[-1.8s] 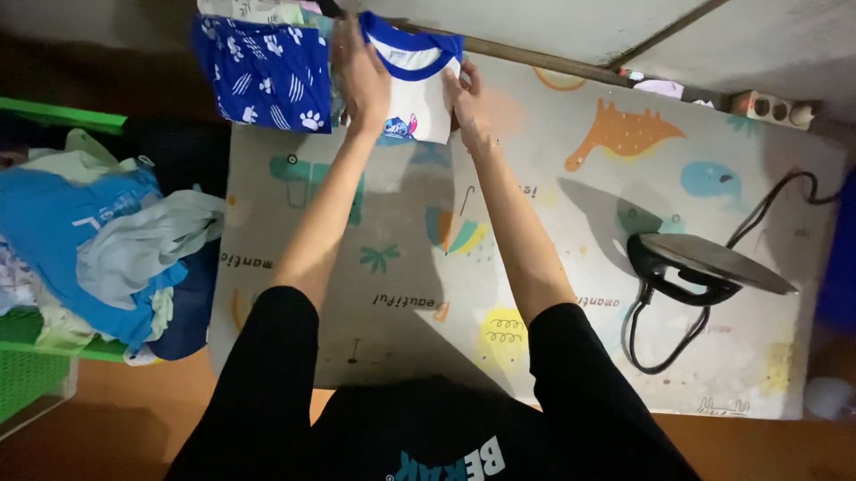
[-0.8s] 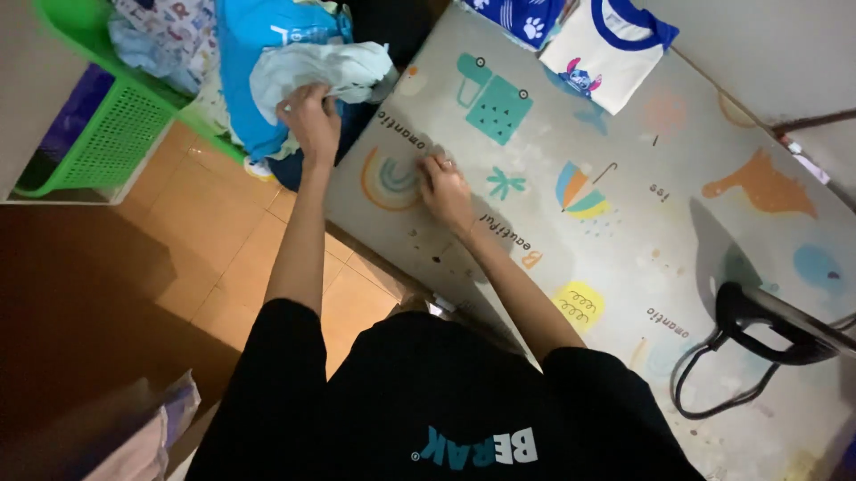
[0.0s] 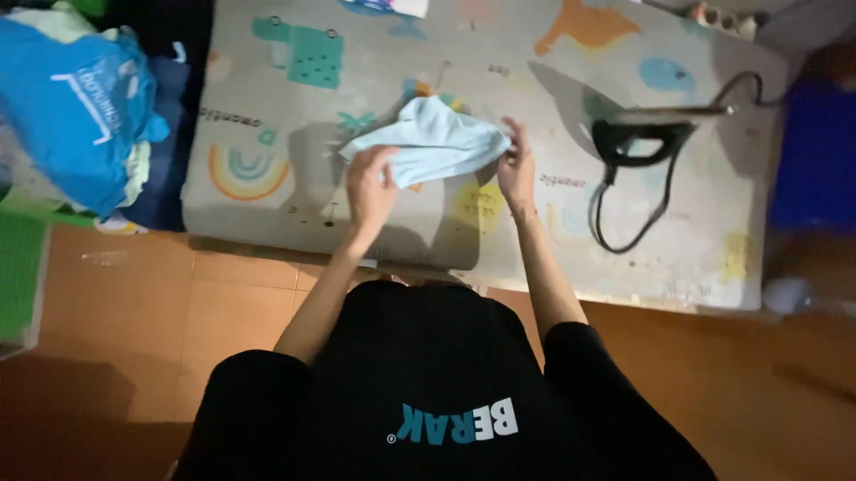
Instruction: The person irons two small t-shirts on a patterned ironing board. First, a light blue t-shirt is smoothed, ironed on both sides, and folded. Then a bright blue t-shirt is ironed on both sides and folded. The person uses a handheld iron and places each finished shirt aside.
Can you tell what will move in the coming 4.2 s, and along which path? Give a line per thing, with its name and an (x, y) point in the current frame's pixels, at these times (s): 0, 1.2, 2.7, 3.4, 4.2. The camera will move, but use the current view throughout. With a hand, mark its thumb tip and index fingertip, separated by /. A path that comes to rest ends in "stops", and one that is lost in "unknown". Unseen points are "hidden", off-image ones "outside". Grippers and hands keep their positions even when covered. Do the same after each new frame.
light blue sleeveless shirt: (431, 143) (478, 184) (490, 229) (492, 132) (505, 115)
left hand: (388, 168)/(397, 151) (428, 210)/(428, 204) (393, 199)/(380, 192) (431, 139)/(413, 128) (459, 115)/(452, 103)
right hand: (506, 152)/(506, 117) (550, 213)/(553, 205) (589, 249)/(586, 244) (573, 168)/(574, 179) (569, 136)/(563, 132)

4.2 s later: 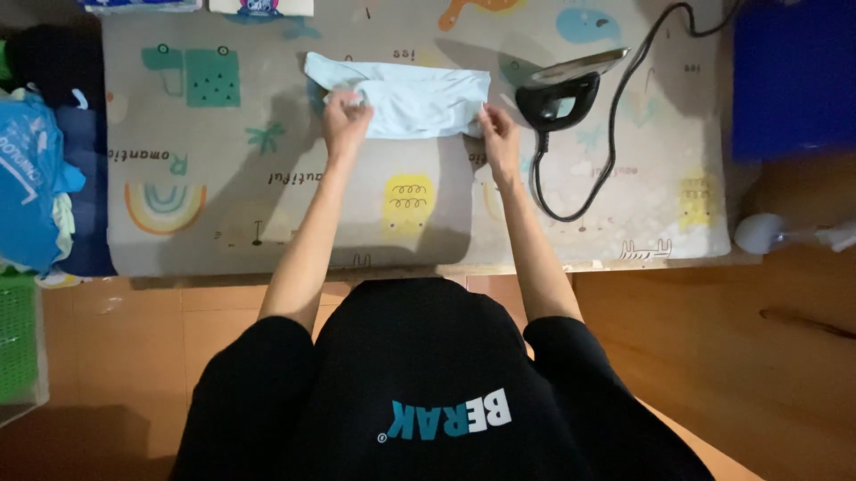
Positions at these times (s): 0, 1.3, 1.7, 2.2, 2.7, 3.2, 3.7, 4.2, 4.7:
light blue sleeveless shirt: (412, 100) (413, 140) (415, 147) (421, 191) (422, 195) (421, 192) (418, 191) (413, 191) (420, 191)
left hand: (369, 108)/(360, 97) (369, 187)/(364, 188) (375, 196)/(367, 191) (356, 221)/(349, 217) (352, 222)/(349, 215) (338, 197)/(338, 178) (345, 198)/(357, 186) (333, 201)/(314, 202) (381, 155)/(376, 153)
right hand: (480, 110)/(477, 107) (486, 202)/(493, 200) (476, 207)/(489, 214) (478, 227)/(488, 218) (342, 188)/(348, 184) (339, 169)/(341, 163) (404, 219)/(402, 211) (402, 217)/(391, 196) (497, 169)/(497, 155)

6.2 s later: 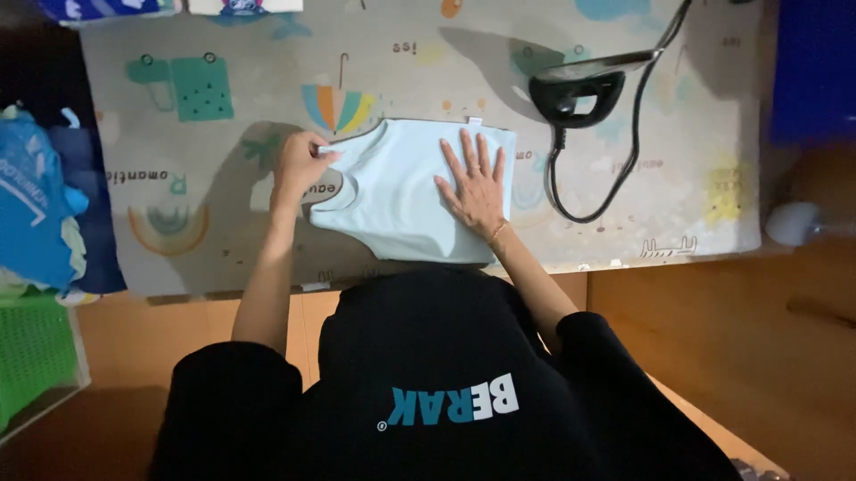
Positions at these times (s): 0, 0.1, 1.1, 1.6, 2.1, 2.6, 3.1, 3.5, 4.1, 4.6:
black corded iron: (579, 91) (579, 91) (579, 91) (579, 91) (581, 88) (475, 212) (437, 222) (474, 158) (407, 177) (426, 219)
left hand: (338, 157)/(329, 150) (327, 139)/(317, 136) (412, 193)/(404, 164) (451, 222)/(436, 186) (480, 240)/(467, 203) (369, 243)/(365, 235) (356, 242)/(356, 238) (430, 241)/(409, 217) (405, 249)/(393, 232) (327, 201)/(317, 204)
right hand: (435, 177)/(440, 141) (435, 180)/(437, 143) (412, 198)/(407, 167) (452, 215)/(457, 183) (578, 122)/(603, 101) (450, 217)/(478, 198) (425, 231)/(444, 212) (462, 160)/(490, 147) (397, 182)/(415, 156) (418, 230)/(438, 205)

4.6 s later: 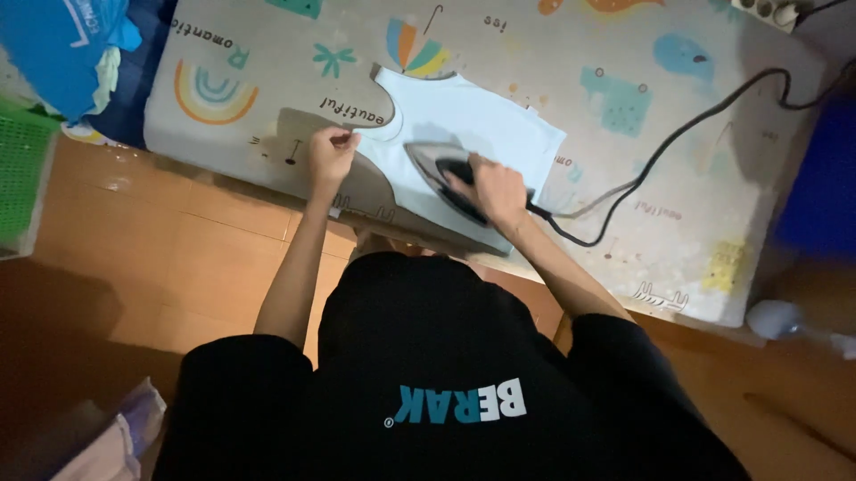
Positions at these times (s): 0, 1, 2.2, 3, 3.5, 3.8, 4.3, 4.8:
light blue sleeveless shirt: (457, 154) (457, 151) (460, 153) (390, 76) outside outside (457, 126) (492, 141)
black corded iron: (455, 178) (501, 157) (658, 176) stops
left hand: (363, 133)/(352, 134) (442, 163)/(427, 125) (550, 144)/(553, 134) (312, 3)/(305, 12) outside (278, 74)/(278, 59) (482, 223)/(485, 217) (517, 200)/(525, 185)
right hand: (446, 181)/(471, 168) (495, 147)/(520, 157) (527, 225)/(545, 212) (469, 49)/(471, 43) outside outside (565, 124)/(560, 99) (557, 180)/(553, 157)

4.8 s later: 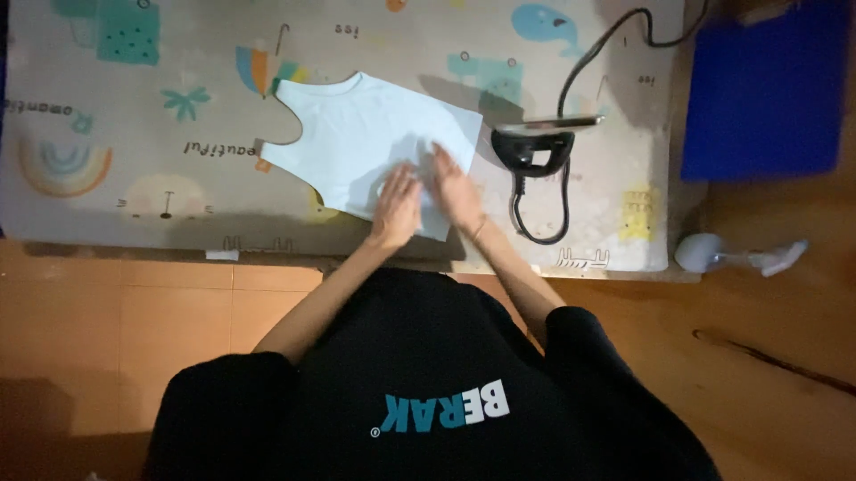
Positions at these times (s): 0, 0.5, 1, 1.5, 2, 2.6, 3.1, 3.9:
black corded iron: (535, 144) (535, 144) (505, 93) (409, 102) (389, 173) (344, 161) (384, 156) (416, 125)
left hand: (418, 199)/(421, 182) (413, 195)/(391, 158) (411, 211)/(370, 172) (389, 204)/(348, 177) (280, 160)/(258, 147) (276, 148)/(272, 153) (288, 100)/(283, 86) (307, 88)/(306, 76)
right hand: (450, 170)/(440, 149) (524, 190)/(560, 175) (500, 116)/(520, 116) (390, 91)/(429, 91) (373, 176)/(405, 168) (334, 164)/(361, 150) (367, 148)/(405, 154) (402, 120)/(435, 119)

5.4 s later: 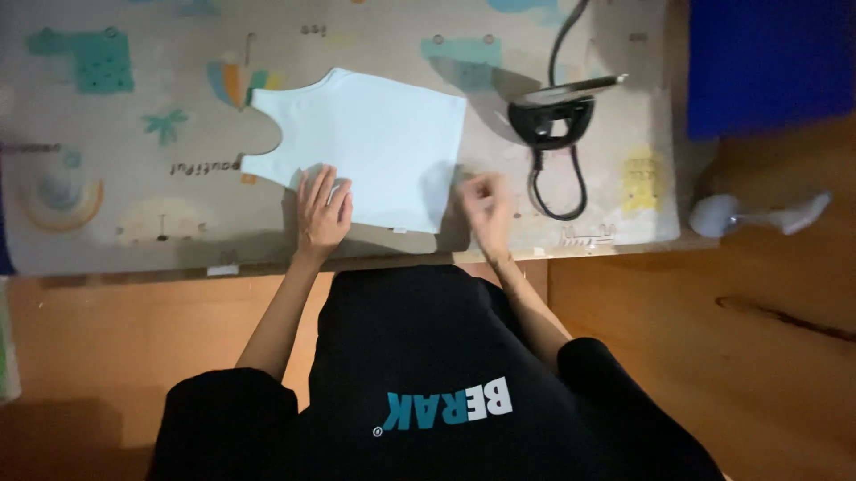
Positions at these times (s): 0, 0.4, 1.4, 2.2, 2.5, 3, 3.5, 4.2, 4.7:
light blue sleeveless shirt: (368, 147) (361, 148) (364, 132) (358, 150) (357, 148) (326, 137) (306, 137) (304, 133) (238, 88)
left hand: (351, 195)/(350, 182) (330, 213)/(325, 200) (341, 95)/(339, 77) (354, 144)/(362, 120) (378, 153)/(372, 117) (333, 134)/(337, 110) (285, 133)/(273, 108) (303, 139)/(289, 102) (166, 49)/(229, 63)
right hand: (464, 191)/(475, 187) (420, 231)/(421, 221) (447, 119)/(444, 103) (434, 162)/(431, 149) (437, 163)/(451, 154) (376, 137)/(393, 127) (300, 136)/(292, 114) (326, 138)/(353, 111) (226, 143)/(223, 116)

